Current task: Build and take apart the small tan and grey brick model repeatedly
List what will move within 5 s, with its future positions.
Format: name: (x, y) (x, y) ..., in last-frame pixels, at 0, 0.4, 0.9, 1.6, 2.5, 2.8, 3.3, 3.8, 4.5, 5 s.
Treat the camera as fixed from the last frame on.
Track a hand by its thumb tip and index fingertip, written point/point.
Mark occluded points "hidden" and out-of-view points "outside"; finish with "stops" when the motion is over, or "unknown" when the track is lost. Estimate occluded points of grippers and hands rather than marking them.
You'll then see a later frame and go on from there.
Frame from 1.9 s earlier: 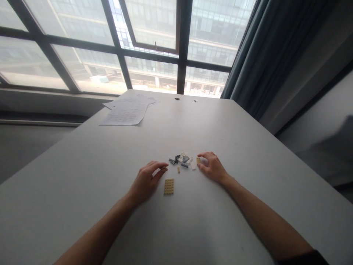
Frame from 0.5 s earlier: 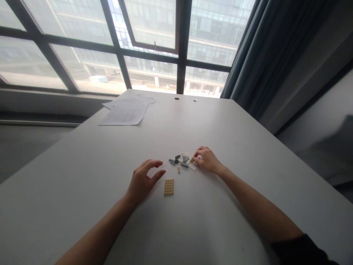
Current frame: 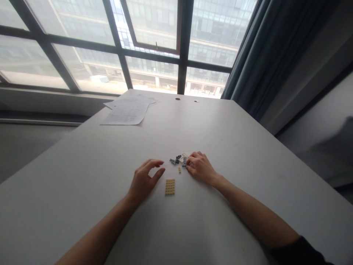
tan brick: hidden hidden hidden (191, 167) (178, 181) (177, 182) (176, 182) (180, 181) (179, 182) (178, 183)
left hand: (163, 169)/(163, 164) (165, 172)/(166, 168) (165, 172)/(167, 169) (167, 176)/(169, 170) (170, 200)/(172, 179) (171, 198)/(173, 180) stops
right hand: (187, 167)/(187, 166) (192, 169)/(188, 165) (197, 165)/(195, 163) (191, 172)/(192, 163) (180, 187)/(177, 177) (177, 189)/(177, 178) (176, 187)/(177, 179) (186, 182)/(178, 180) (181, 185)/(176, 178) (179, 190)/(175, 178)

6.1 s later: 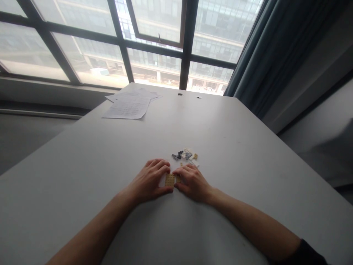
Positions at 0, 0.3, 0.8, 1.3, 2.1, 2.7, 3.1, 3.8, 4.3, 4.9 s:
narrow grey brick: hidden hidden (192, 165) (191, 165) (191, 162) (183, 177) stops
left hand: (172, 190)/(170, 175) (173, 191)/(172, 174) (176, 195)/(180, 177) (176, 194)/(180, 178) (177, 194)/(180, 178) (177, 194)/(180, 179) (176, 193)/(180, 178) (167, 169)/(167, 165) (168, 168)/(167, 166) (181, 165)/(182, 164)
right hand: (176, 185)/(173, 176) (178, 186)/(175, 174) (200, 158)/(199, 153) (197, 167)/(189, 165) (193, 164)/(190, 161) (184, 184)/(180, 174) (182, 185)/(181, 173) (196, 158)/(196, 155) (199, 157)/(200, 155) (197, 163)/(198, 159)

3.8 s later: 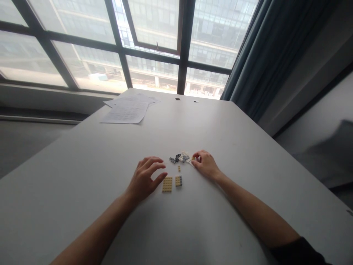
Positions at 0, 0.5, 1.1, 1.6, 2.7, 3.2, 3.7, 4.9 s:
tan brick: (194, 159) (197, 159) (195, 164) (188, 174) (163, 177) (155, 184) stops
narrow tan brick: (179, 169) (179, 169) (179, 167) (175, 169) (149, 180) (152, 184) stops
left hand: (165, 173)/(164, 169) (165, 172)/(165, 170) (178, 169)/(180, 168) (174, 170)/(176, 167) (147, 182)/(150, 177) (150, 185)/(153, 180) (153, 188)/(154, 179) (156, 182)/(157, 172)
right hand: (193, 161)/(193, 159) (196, 160)/(197, 158) (194, 166)/(195, 162) (190, 176)/(187, 170) (163, 181)/(163, 176) (156, 184)/(156, 176) (183, 177)/(180, 170) (191, 165)/(194, 160)

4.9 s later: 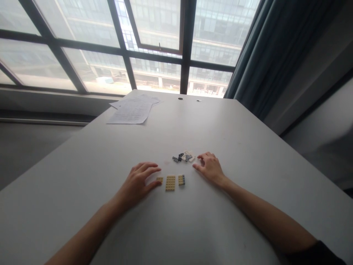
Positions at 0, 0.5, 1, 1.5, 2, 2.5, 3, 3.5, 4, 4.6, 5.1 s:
narrow grey brick: hidden (189, 159) (189, 159) (190, 160) (191, 174) (193, 179) stops
narrow grey brick: hidden hidden hidden hidden (192, 159) (192, 159) (192, 159) (192, 159) (192, 159) (192, 173) (193, 179)
narrow grey brick: (175, 159) (175, 159) (175, 159) (175, 159) (175, 159) (175, 159) (175, 159) (175, 159) (175, 160) (177, 161) (188, 179)
narrow white brick: hidden hidden hidden (203, 161) (202, 167) (201, 178) (198, 178) stops
left hand: (160, 181)/(161, 171) (176, 159)/(179, 155) (188, 162)/(191, 156) (192, 165)/(191, 158) (194, 177)/(192, 170) (192, 185)/(192, 177) (194, 182)/(194, 178) (183, 165)/(181, 160) (174, 161)/(174, 160) (177, 161)/(176, 160) (186, 181)/(191, 180)
right hand: (194, 164)/(197, 159) (195, 162)/(197, 158) (204, 164)/(205, 160) (202, 165)/(203, 159) (203, 166)/(202, 163) (201, 183)/(199, 175) (198, 184)/(196, 176) (201, 176)/(200, 168) (195, 164)/(196, 158) (194, 179)/(192, 171) (197, 186)/(195, 174)

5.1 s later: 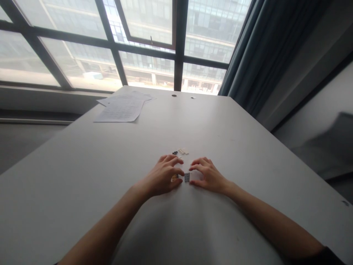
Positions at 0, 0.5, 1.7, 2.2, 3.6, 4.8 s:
smooth white tile: (194, 163) (194, 163) (194, 163) (194, 163) (196, 162) (193, 190)
left hand: (180, 180)/(184, 179) (180, 180)/(185, 180) (180, 180)/(185, 179) (173, 163)/(174, 162) (188, 153)/(186, 151) (186, 198)/(189, 191)
right hand: (190, 184)/(189, 172) (190, 180)/(188, 172) (189, 181)/(187, 173) (200, 164)/(197, 158) (197, 164)/(196, 158) (197, 196)/(193, 189)

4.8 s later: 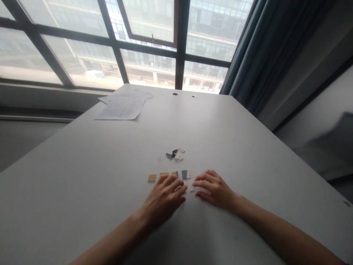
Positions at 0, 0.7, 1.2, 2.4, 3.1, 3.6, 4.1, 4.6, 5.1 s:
cream brick: (182, 150) (182, 150) (182, 150) (183, 150) (193, 171) stops
left hand: (185, 195)/(189, 189) (185, 196)/(190, 190) (185, 198)/(189, 191) (149, 156)/(150, 155) (154, 161)/(156, 159) stops
right hand: (196, 194)/(192, 186) (196, 195)/(191, 190) (196, 195)/(191, 190) (185, 153)/(181, 149) (195, 174)/(193, 169) (195, 173)/(192, 169) (194, 174)/(191, 170) (190, 162)/(185, 157) (186, 158)/(185, 157)

